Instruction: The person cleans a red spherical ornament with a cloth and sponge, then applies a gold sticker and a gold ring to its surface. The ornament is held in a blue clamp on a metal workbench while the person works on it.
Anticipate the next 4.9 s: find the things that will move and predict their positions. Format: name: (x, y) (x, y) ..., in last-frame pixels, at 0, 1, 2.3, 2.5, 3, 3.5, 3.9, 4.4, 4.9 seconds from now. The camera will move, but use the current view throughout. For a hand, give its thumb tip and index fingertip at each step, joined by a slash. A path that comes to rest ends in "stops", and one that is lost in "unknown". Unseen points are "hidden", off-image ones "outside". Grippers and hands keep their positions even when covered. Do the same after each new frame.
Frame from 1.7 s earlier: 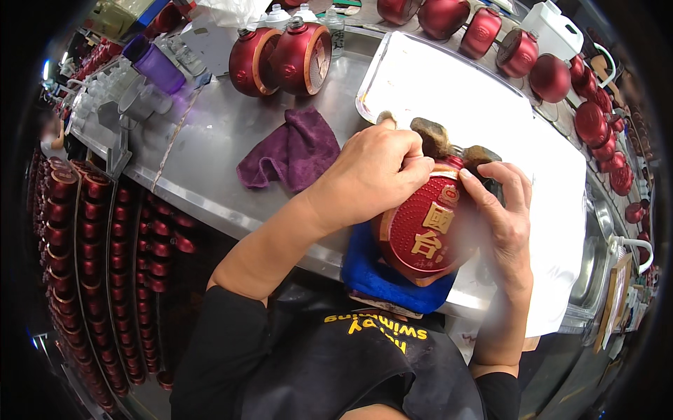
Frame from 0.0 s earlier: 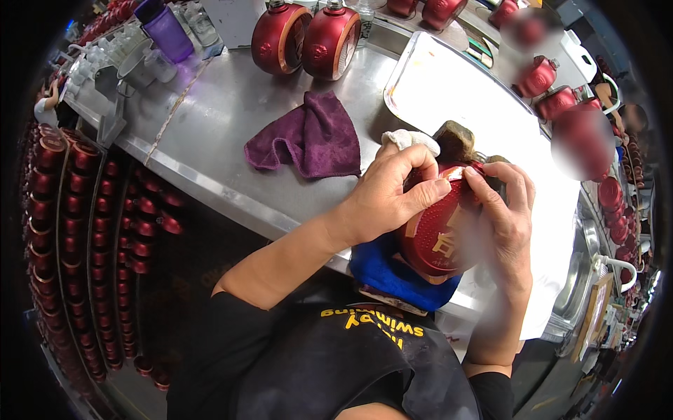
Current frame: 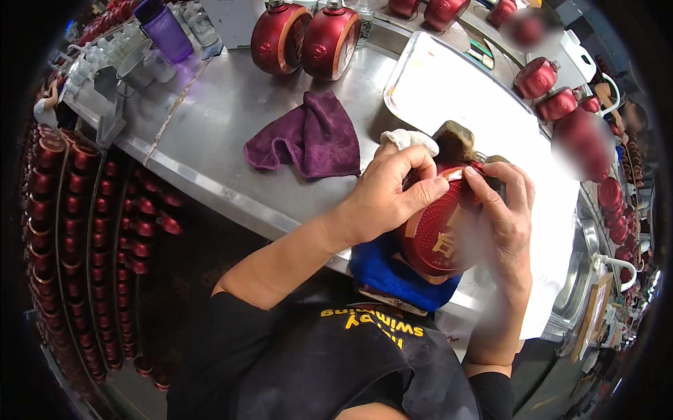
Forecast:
gold ring sticker: (452, 174) (442, 178) (435, 183) (441, 178) (441, 178) (434, 186) (435, 184) (434, 183) (438, 176)
left hand: (443, 189)/(427, 184) (432, 183)/(415, 183) (434, 198)/(421, 168) (436, 183)/(431, 162) (440, 182)/(427, 165) (427, 213)/(416, 164) (419, 199)/(418, 163) (422, 211)/(416, 166) (420, 221)/(406, 162)
right hand: (487, 206)/(470, 173) (475, 206)/(459, 175) (478, 205)/(456, 174) (481, 208)/(459, 168) (477, 205)/(458, 174) (482, 203)/(458, 172) (484, 205)/(461, 171) (483, 204)/(459, 172) (492, 219)/(479, 188)

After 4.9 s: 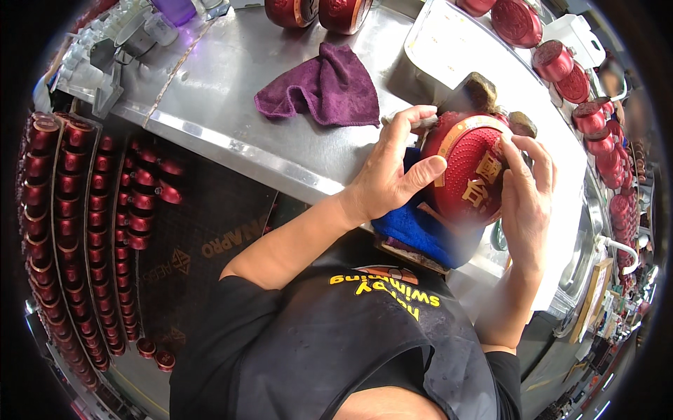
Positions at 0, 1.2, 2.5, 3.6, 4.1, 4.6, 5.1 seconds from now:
red round ornament with gold characters: (467, 171) (474, 172) (472, 180) (474, 165) (473, 164) (478, 166) (484, 171)
gold ring sticker: (463, 127) (507, 145) (510, 164) (493, 127) (494, 126) (499, 129) (500, 126)
left hand: (447, 169)/(429, 112) (503, 175)/(505, 134) (497, 193)/(510, 146) (476, 235)/(491, 205) (480, 212)/(485, 200) (491, 201)/(492, 186) (513, 210)/(515, 184)
right hand: (514, 175)/(503, 141) (501, 185)/(511, 159) (501, 201)/(515, 173) (501, 205)/(514, 181) (498, 210)/(513, 186) (497, 212)/(510, 191) (502, 208)/(523, 184)

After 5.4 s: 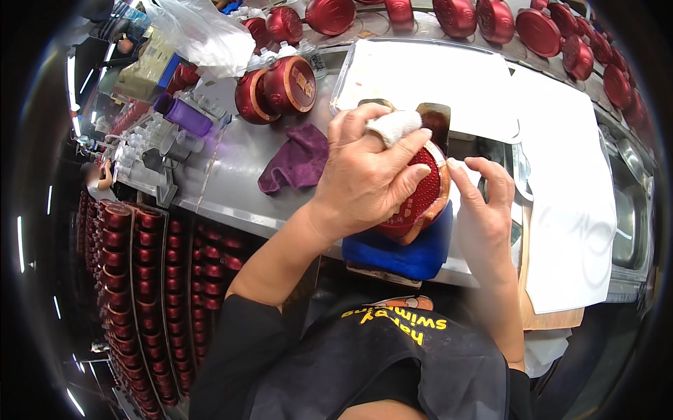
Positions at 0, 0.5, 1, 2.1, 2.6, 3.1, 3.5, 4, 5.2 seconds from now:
red round ornament with gold characters: (405, 189) (403, 187) (406, 188) (397, 176) (396, 178) stops
gold ring sticker: (443, 168) (440, 159) (444, 173) (444, 175) (444, 180) (446, 187) (445, 190) (444, 196) (400, 233)
left hand: (423, 168)/(425, 134) (422, 179)/(434, 140) (422, 180)/(431, 142) (421, 236)/(416, 213) (408, 249)/(401, 238) (408, 248)/(425, 227) (392, 243)/(411, 231) (397, 238)/(416, 228) (368, 225)/(352, 214)
right hand: (468, 197)/(450, 165) (463, 205)/(443, 171) (468, 210)/(454, 174) (460, 224)/(441, 192) (462, 222)/(444, 190) (461, 234)/(442, 202) (462, 234)/(441, 201) (457, 241)/(435, 213) (450, 251)/(426, 223)

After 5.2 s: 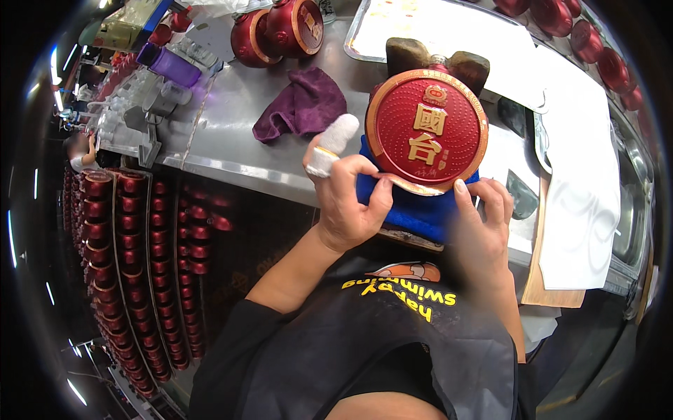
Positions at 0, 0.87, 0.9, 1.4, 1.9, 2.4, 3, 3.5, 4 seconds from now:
gold ring sticker: (423, 190) (423, 187) (423, 187) (418, 184) (415, 180) (426, 181) (429, 185) (437, 183) (441, 183)
left hand: (388, 179)/(372, 164) (398, 179)/(384, 178) (399, 179)/(384, 177) (393, 172)/(375, 168) (395, 159)/(380, 153) (407, 173)/(363, 122) (418, 182)/(367, 116) (414, 173)/(370, 115) (409, 169)/(374, 115)
right hand: (469, 215)/(453, 181) (467, 213)/(451, 182) (467, 213)/(452, 181) (464, 213)/(444, 186) (475, 217)/(454, 185) (478, 210)/(470, 176) (446, 185)/(498, 138) (453, 183)/(501, 136) (462, 181)/(507, 134)

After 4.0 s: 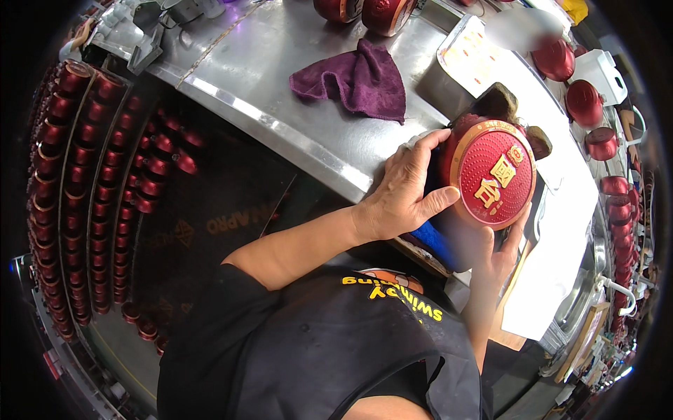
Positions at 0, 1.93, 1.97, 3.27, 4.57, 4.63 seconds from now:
gold ring sticker: (470, 218) (459, 214) (459, 213) (453, 214) (443, 194) (443, 194)
green flat scraper: hidden (516, 213) (516, 213) (518, 211) (495, 223) (501, 223)
left hand: (456, 198)/(441, 132) (444, 225)/(428, 148) (448, 218)/(427, 141) (445, 192)/(432, 130) (433, 259)/(461, 216) (432, 256)/(453, 206)
right hand: (484, 223)/(529, 200) (517, 219)/(516, 206) (517, 218)/(516, 205) (517, 213)/(520, 201) (490, 228)/(505, 217) (495, 227)/(509, 216)

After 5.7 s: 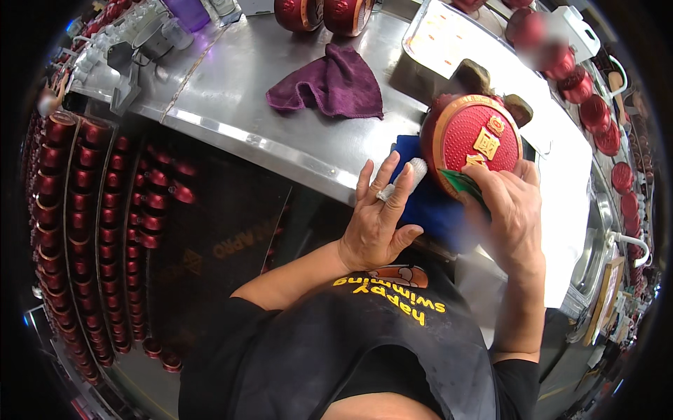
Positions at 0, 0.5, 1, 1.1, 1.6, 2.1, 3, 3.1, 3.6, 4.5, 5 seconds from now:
gold ring sticker: (437, 157) (437, 157) (459, 197) (455, 195) (449, 187) (457, 197) (463, 200) (463, 200) (458, 197) (461, 199) (466, 198)
green flat scraper: (462, 185) (506, 114) (452, 204) (475, 204) (468, 199) (503, 209) (503, 210) (502, 208) (500, 205) stops
left hand: (419, 232)/(407, 163) (345, 119)/(336, 87) (432, 188)/(415, 124) (430, 188)/(414, 125) (433, 187)/(416, 125) (421, 240)/(447, 204) (446, 186)/(441, 116) (447, 186)/(439, 114) (442, 178)/(435, 107) (444, 195)/(435, 108) (451, 194)/(440, 107)
right hand: (468, 193)/(469, 171) (500, 116)/(505, 91) (474, 224)/(470, 203) (473, 220)/(469, 197) (457, 224)/(455, 205) (496, 215)/(507, 198) (498, 209)/(506, 200) (498, 208)/(505, 200) (497, 205)/(503, 197) (495, 203)/(499, 195) (492, 204)/(496, 194)

